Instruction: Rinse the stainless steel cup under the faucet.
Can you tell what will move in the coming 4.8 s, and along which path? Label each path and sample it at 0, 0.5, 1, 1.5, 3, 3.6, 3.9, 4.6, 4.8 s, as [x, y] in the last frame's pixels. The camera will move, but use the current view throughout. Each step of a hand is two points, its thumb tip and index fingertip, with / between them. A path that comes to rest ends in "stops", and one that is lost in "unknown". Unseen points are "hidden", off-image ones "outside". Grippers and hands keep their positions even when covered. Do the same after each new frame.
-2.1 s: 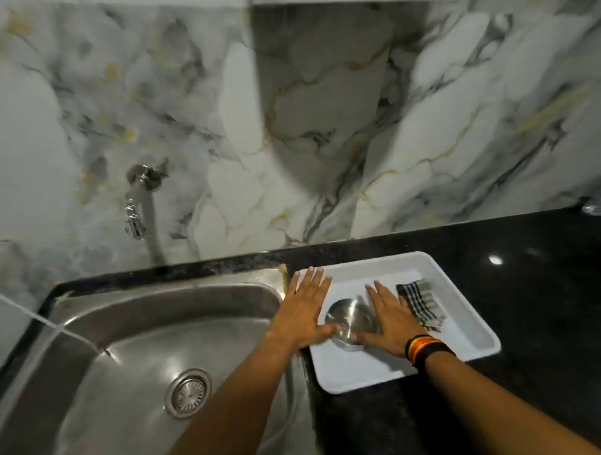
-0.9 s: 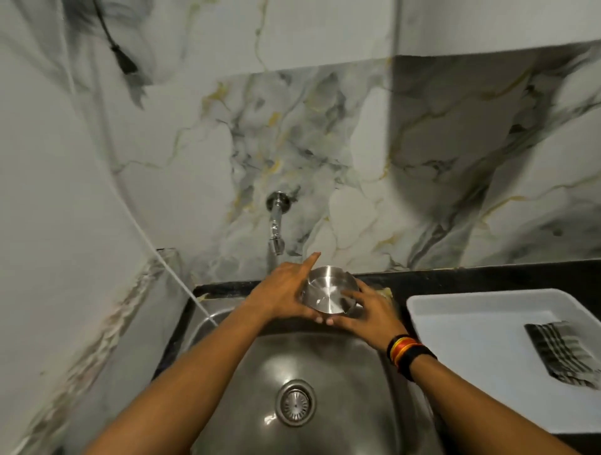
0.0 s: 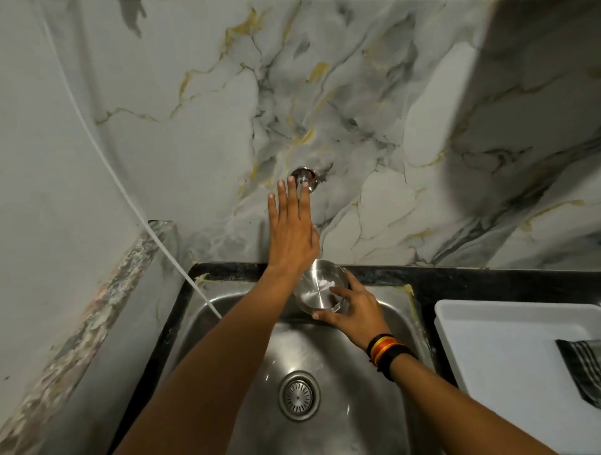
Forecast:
stainless steel cup: [321, 287] [313, 279] [309, 288] [314, 288] [355, 297] [344, 320] [341, 319] [347, 321] [356, 333]
left hand: [311, 228]/[300, 185] [317, 222]/[304, 183] [326, 224]/[304, 184] [326, 220]/[291, 189] [328, 233]/[317, 192] [329, 232]/[319, 191] [329, 233]/[317, 191] stops
right hand: [313, 313]/[329, 288] [304, 307]/[321, 281] [299, 311]/[315, 287] [300, 313]/[313, 288] [354, 332]/[364, 316] [351, 350]/[363, 338] [363, 342]/[361, 327] [365, 337]/[356, 317] [376, 352]/[369, 329]

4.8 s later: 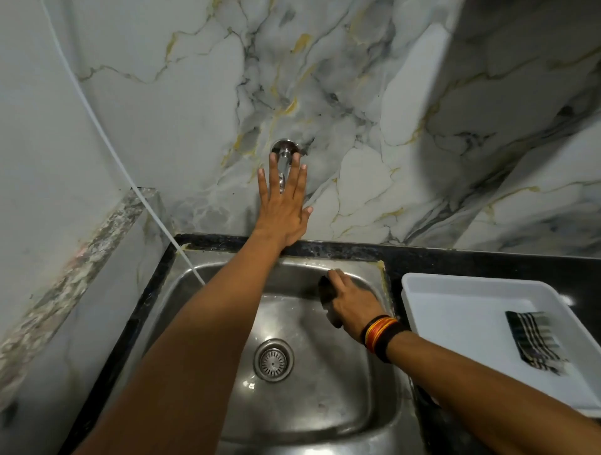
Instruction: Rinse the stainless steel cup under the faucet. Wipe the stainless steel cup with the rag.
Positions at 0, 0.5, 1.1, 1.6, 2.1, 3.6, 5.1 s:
stainless steel cup: [328, 297] [332, 294] [338, 288] [399, 291] [478, 304] [319, 305] [354, 306]
black and white checked rag: [535, 341] [535, 341] [535, 341] [535, 341] [508, 323] [328, 290] [332, 276]
left hand: [309, 207]/[298, 165] [303, 212]/[292, 171] [324, 275]/[315, 222] [416, 339]/[377, 245] [506, 351]/[443, 256] [338, 352]/[307, 256] [354, 351]/[341, 249]
right hand: [345, 314]/[339, 295] [308, 312]/[303, 291] [331, 323]/[350, 317] [405, 333]/[435, 272] [517, 328]/[539, 304] [334, 332]/[318, 294] [353, 327]/[321, 298]

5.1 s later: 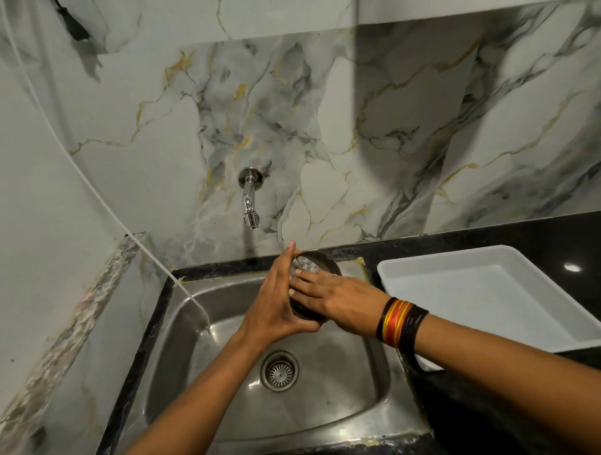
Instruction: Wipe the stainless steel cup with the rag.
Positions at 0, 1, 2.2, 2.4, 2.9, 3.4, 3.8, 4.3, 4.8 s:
stainless steel cup: [315, 283] [319, 275] [310, 266] [317, 265] [311, 266] [311, 269] [307, 269] [323, 274] [305, 272]
black and white checked rag: [307, 272] [314, 291] [309, 281] [318, 276] [305, 273] [302, 273] [296, 263] [330, 269] [352, 267]
left hand: [324, 323]/[293, 239] [331, 309]/[297, 244] [329, 303]/[280, 229] [329, 297]/[293, 228] [328, 294]/[287, 232] [327, 299]/[284, 232] [322, 304]/[281, 232] [332, 309]/[311, 237] [328, 303]/[275, 231]
right hand: [322, 304]/[290, 285] [324, 307]/[292, 295] [326, 301]/[306, 295] [325, 300]/[309, 291] [317, 277]/[303, 257] [309, 279]/[310, 276] [310, 300]/[283, 278] [344, 289]/[339, 286] [369, 270]/[350, 253]

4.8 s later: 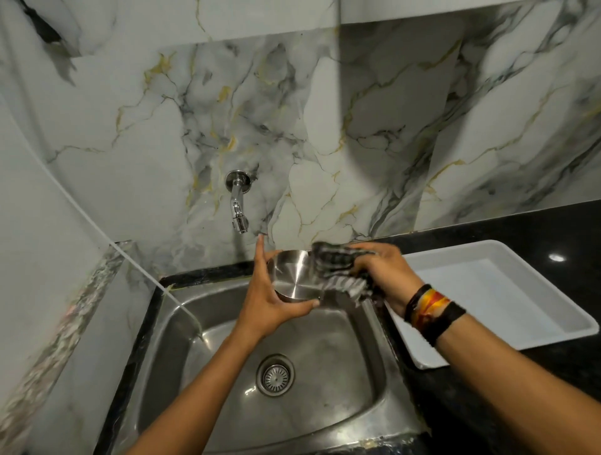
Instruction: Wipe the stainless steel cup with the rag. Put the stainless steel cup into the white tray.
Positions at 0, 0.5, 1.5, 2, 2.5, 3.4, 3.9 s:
stainless steel cup: [296, 276] [281, 272] [273, 271] [285, 265] [313, 266] [442, 278] [440, 297]
black and white checked rag: [343, 269] [316, 263] [291, 259] [318, 260] [372, 268] [506, 275] [516, 286]
left hand: [320, 306]/[264, 235] [288, 281]/[255, 250] [283, 283]/[259, 245] [284, 277]/[262, 239] [322, 275]/[283, 239] [466, 295]/[405, 246] [468, 324]/[421, 257]
right hand: [360, 272]/[340, 255] [318, 293]/[310, 247] [316, 307]/[288, 260] [324, 285]/[320, 231] [381, 277]/[374, 244] [483, 289]/[487, 272] [452, 294]/[444, 281]

